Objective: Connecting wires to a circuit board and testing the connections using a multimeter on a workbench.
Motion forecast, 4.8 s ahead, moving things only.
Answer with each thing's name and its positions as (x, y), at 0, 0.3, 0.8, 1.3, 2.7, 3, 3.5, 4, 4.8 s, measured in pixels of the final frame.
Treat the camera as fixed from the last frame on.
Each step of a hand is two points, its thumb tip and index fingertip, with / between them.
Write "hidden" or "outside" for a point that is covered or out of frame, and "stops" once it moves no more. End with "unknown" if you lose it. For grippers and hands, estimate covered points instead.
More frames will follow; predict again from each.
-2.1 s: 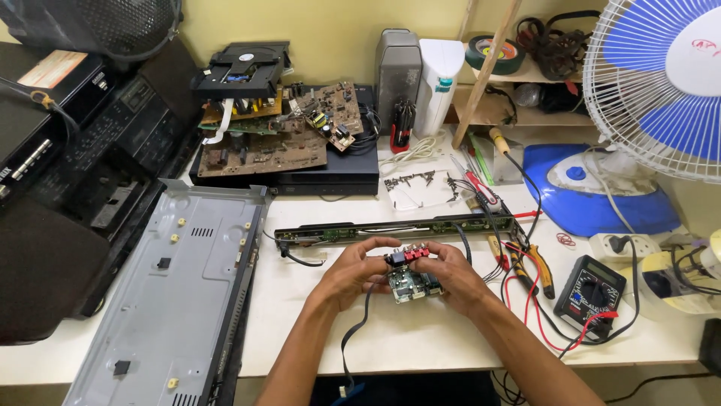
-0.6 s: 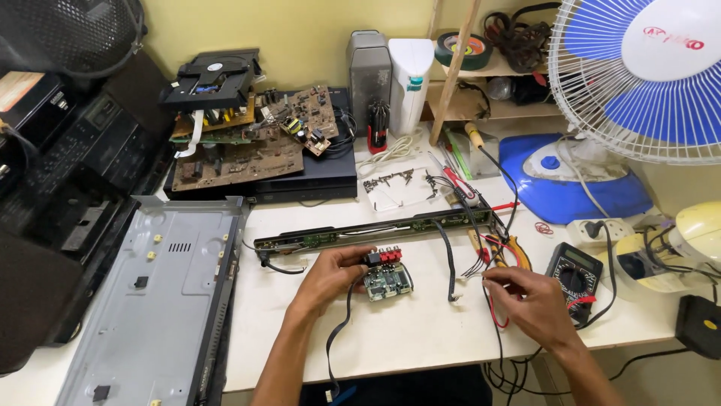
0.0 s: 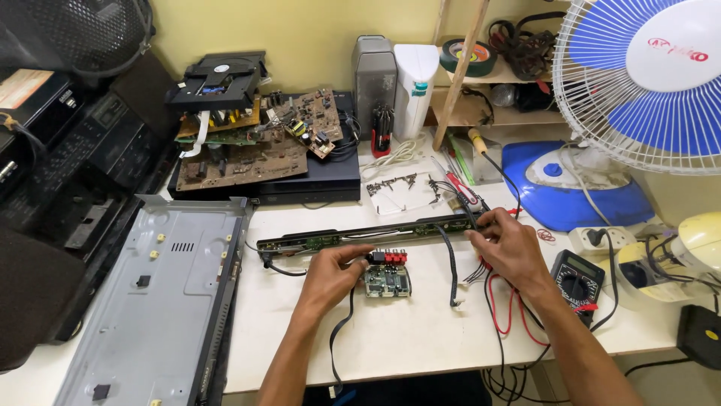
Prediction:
bundle of black wires with white connectors: (473, 223) (473, 210) (461, 204) (421, 226) (391, 222) (396, 219) (434, 211) (388, 196) (422, 205)
left hand: (363, 265)/(372, 246) (359, 262)/(371, 246) (354, 261)/(365, 247) (355, 243)/(339, 216) (328, 231)/(328, 212) (354, 243)/(346, 215) (374, 255)/(331, 201) (391, 265)/(390, 261) (397, 300)/(415, 290)
right hand: (471, 235)/(478, 227) (478, 222)/(485, 216) (463, 222)/(472, 216) (432, 255)/(438, 247) (440, 260)/(433, 258) (440, 268)/(440, 261) (434, 240)/(426, 256) (397, 255)/(393, 244) (426, 256)/(421, 243)

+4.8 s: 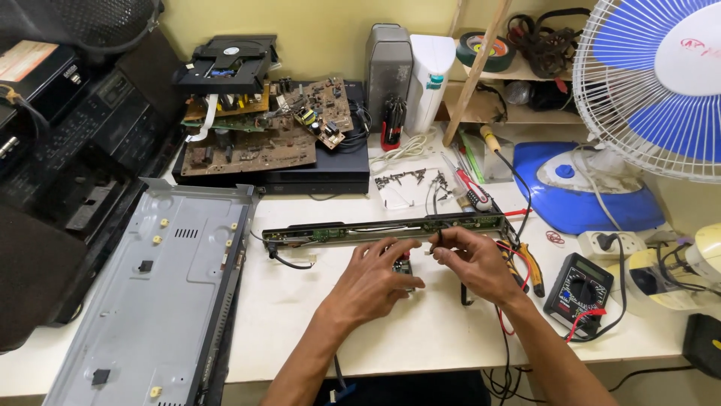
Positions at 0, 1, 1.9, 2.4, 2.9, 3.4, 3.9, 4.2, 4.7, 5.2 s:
bundle of black wires with white connectors: (435, 201) (390, 199) (388, 199) (420, 196) (475, 186) (418, 327) (394, 318) (447, 325) (444, 322) (424, 329)
left hand: (404, 296)/(422, 286) (395, 245)/(403, 238) (394, 248)/(404, 242) (395, 254)/(405, 247) (396, 257)/(408, 257) (404, 252)/(408, 253) (404, 252)/(404, 252) (408, 256)/(408, 255) (403, 278)/(416, 255) (393, 253)/(408, 249)
right hand: (435, 253)/(430, 240) (421, 256)/(422, 232) (414, 254)/(411, 230) (421, 249)/(416, 237) (423, 252)/(417, 257) (419, 247)/(413, 259) (415, 258)/(413, 251) (418, 252)/(415, 244) (430, 254)/(426, 246) (421, 260)/(414, 253)

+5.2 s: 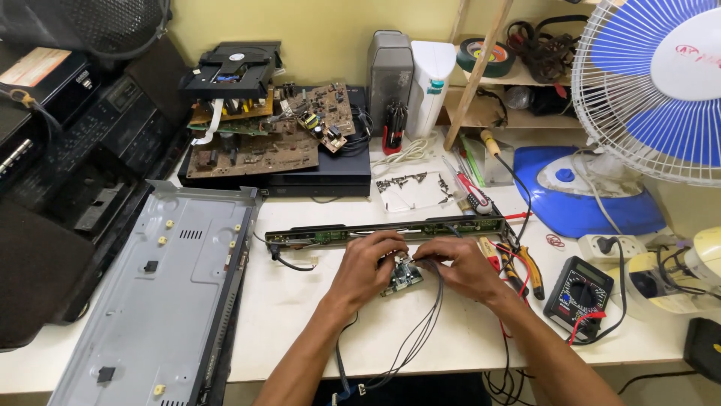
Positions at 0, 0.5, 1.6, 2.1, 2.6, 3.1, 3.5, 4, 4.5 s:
left hand: (392, 255)/(407, 251) (388, 260)/(406, 255) (389, 256)/(406, 252) (387, 257)/(406, 252) (388, 255)/(407, 251) (387, 258)/(406, 254) (392, 261)/(404, 257) (392, 271)/(406, 267) (384, 276)/(403, 268)

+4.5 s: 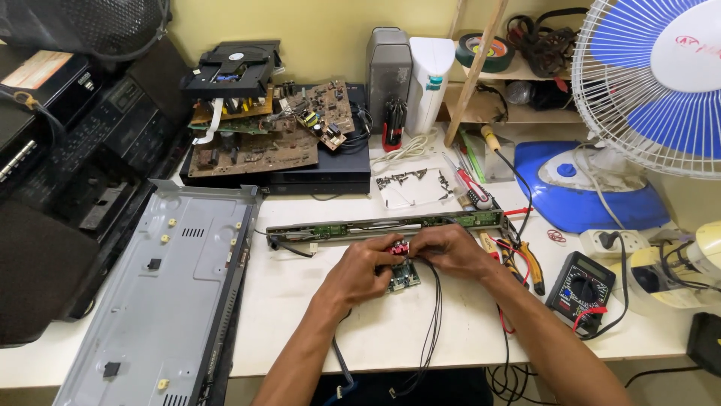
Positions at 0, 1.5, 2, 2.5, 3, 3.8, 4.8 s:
left hand: (383, 273)/(402, 265) (387, 297)/(388, 227) (388, 302)/(390, 233) (347, 282)/(370, 249) (350, 267)/(382, 241) (396, 289)/(406, 278) (392, 292)/(404, 239)

